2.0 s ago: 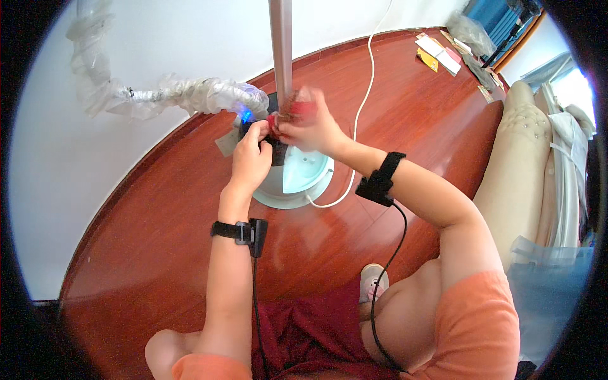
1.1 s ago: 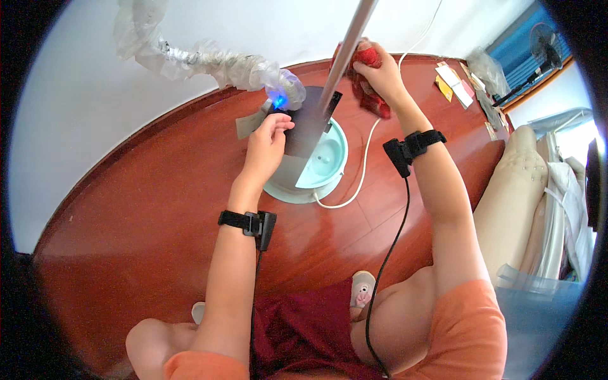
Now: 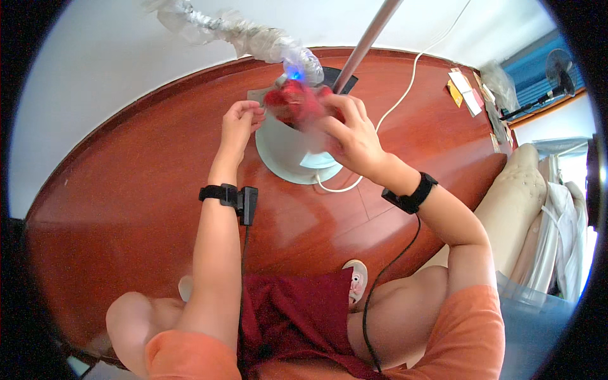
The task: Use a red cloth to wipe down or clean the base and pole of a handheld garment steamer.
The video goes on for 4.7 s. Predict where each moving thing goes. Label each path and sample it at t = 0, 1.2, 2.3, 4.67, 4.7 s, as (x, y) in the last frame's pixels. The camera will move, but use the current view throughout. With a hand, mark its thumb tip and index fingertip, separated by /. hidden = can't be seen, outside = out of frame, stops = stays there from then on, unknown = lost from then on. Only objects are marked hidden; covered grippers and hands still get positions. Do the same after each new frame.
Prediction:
red patterned cloth: (298, 104) (326, 106) (312, 111) (293, 117) (295, 117)
left hand: (256, 108)/(262, 102) (252, 124)/(258, 118) (253, 125)/(259, 119) (300, 110)/(277, 84) (300, 110)/(279, 85)
right hand: (322, 136)/(320, 123) (282, 127)/(280, 108) (282, 136)/(284, 128) (327, 115)/(323, 102) (326, 119)/(324, 106)

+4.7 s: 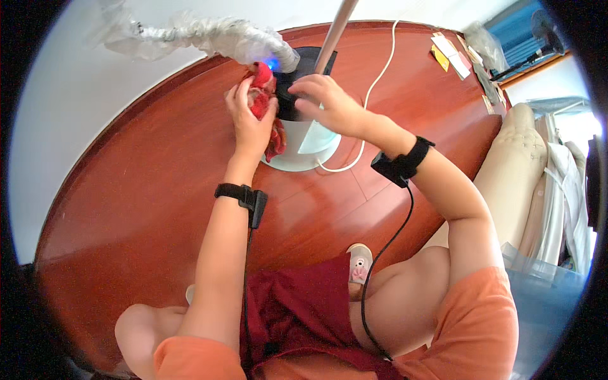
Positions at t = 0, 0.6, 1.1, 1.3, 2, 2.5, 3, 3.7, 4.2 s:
red patterned cloth: (266, 106) (256, 147) (247, 134) (254, 122) (299, 131) (293, 139) (269, 117) (289, 130) (302, 146)
mint and black garment steamer: (300, 118) (288, 109) (289, 110) (307, 110) (331, 107) (330, 108) (331, 109) (331, 105) (312, 72)
left hand: (270, 98)/(242, 76) (257, 139)/(245, 118) (247, 115)/(235, 97) (261, 98)/(256, 83) (302, 83)/(296, 85) (289, 87)/(286, 87) (316, 88)/(307, 87) (306, 71)/(299, 67) (309, 97)/(307, 95)
right hand: (298, 104)/(293, 90) (315, 34)/(346, 29) (326, 34)/(341, 34) (353, 42)/(370, 39) (366, 41)/(378, 41) (361, 41)/(375, 39) (363, 40)/(374, 39) (373, 25)/(382, 19) (380, 81)/(375, 66)

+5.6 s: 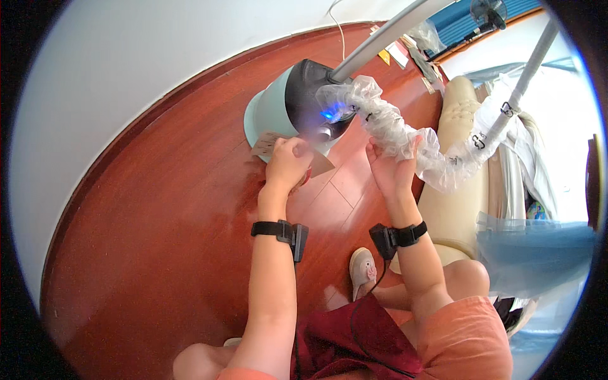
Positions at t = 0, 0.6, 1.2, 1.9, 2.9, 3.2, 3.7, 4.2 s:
red patterned cloth: (304, 177) (285, 188) (233, 190) (214, 174) (279, 126) (258, 120) (280, 139) (263, 122)
white instruction booklet: (296, 154) (301, 159) (282, 170) (281, 155) (241, 146) (280, 178) (227, 140) (232, 128)
left hand: (307, 152)/(304, 142) (290, 166)/(270, 143) (242, 162)/(236, 143) (216, 142)/(216, 130) (306, 143)/(301, 129) (265, 131)/(260, 121) (293, 161)/(290, 144) (271, 130)/(265, 122)
right hand: (419, 136)/(389, 123) (415, 182)/(380, 142) (310, 174)/(311, 160) (314, 164)/(309, 150) (331, 136)/(287, 125) (326, 146)/(282, 141) (309, 129)/(267, 129) (294, 122)/(258, 118)

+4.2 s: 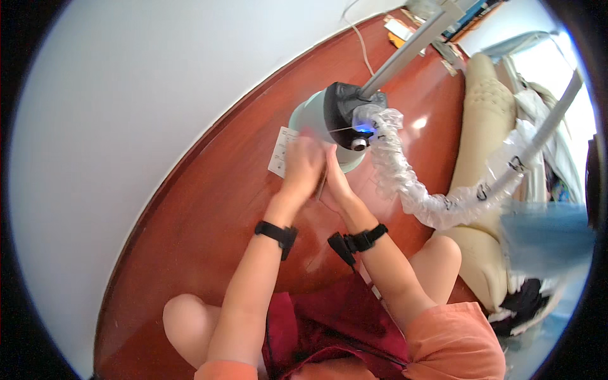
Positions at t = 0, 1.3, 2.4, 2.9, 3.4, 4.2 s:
red patterned cloth: (310, 144) (250, 180) (340, 207) (392, 200) (322, 180) (324, 170)
white instruction booklet: (285, 154) (339, 158) (324, 139) (315, 131) (304, 139) (301, 142)
left hand: (317, 150)/(311, 144) (243, 139)/(247, 139) (335, 170)/(336, 162) (321, 160)/(322, 142) (303, 161)/(326, 160) (309, 156)/(333, 153)
right hand: (335, 144)/(305, 141) (378, 162)/(356, 154) (334, 206)/(331, 180) (401, 198)/(378, 170) (309, 201)/(332, 164) (319, 190)/(329, 163)

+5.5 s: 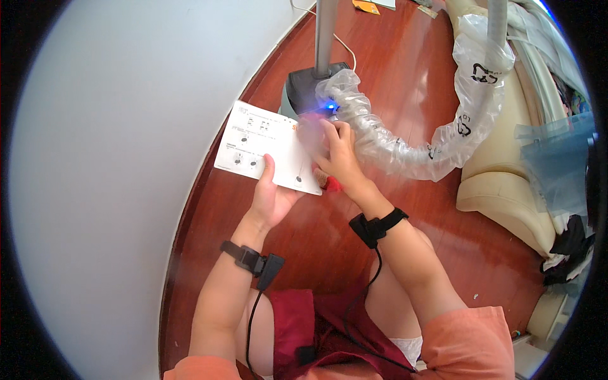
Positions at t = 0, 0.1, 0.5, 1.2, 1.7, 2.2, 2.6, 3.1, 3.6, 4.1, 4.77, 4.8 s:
red patterned cloth: (315, 144) (303, 152) (318, 153) (330, 177) (345, 176) (347, 181) (336, 181) (334, 189) (315, 145) (280, 176) (287, 149) (296, 143)
white instruction booklet: (274, 148) (266, 149) (269, 148) (285, 157) (307, 161) (310, 161) (295, 161) (293, 156) (300, 165) (287, 148) (282, 152) (283, 155)
left hand: (262, 151)/(294, 141) (257, 150)/(291, 138) (261, 151)/(290, 140) (276, 162)/(298, 149) (311, 173)/(310, 155) (300, 172)/(302, 158) (285, 165)/(291, 153) (279, 160)/(289, 150) (294, 163)/(311, 156) (256, 155)/(288, 146) (263, 154)/(290, 144) (266, 154)/(293, 145)
right hand: (306, 150)/(314, 123) (299, 168)/(298, 140) (307, 151)/(314, 128) (325, 152)/(316, 145) (329, 156)/(321, 138) (332, 158)/(319, 142) (320, 163)/(313, 144) (315, 170)/(312, 149) (311, 148)/(327, 117) (283, 197)/(276, 166) (291, 174)/(289, 147) (297, 162)/(298, 136)

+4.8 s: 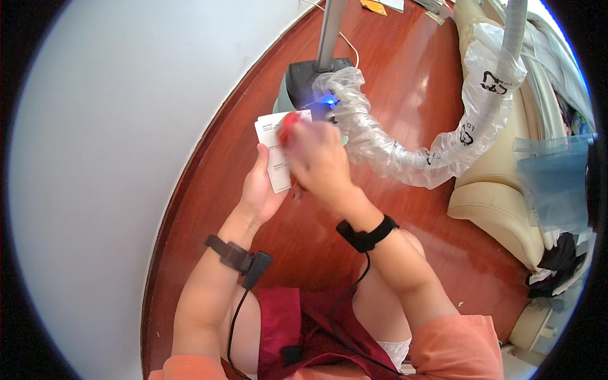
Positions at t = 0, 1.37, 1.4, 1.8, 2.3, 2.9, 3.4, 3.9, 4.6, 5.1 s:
red patterned cloth: (293, 135) (355, 176) (355, 172) (294, 151) (293, 198) (281, 182) (338, 160) (286, 162) (338, 156) (325, 178)
right hand: (292, 155)/(296, 127) (360, 146)/(346, 131) (367, 144)/(354, 127) (291, 166)/(295, 131) (302, 210)/(288, 191) (290, 201)/(274, 171) (334, 168)/(330, 144) (299, 185)/(285, 160) (329, 154)/(334, 131) (318, 177)/(316, 147)

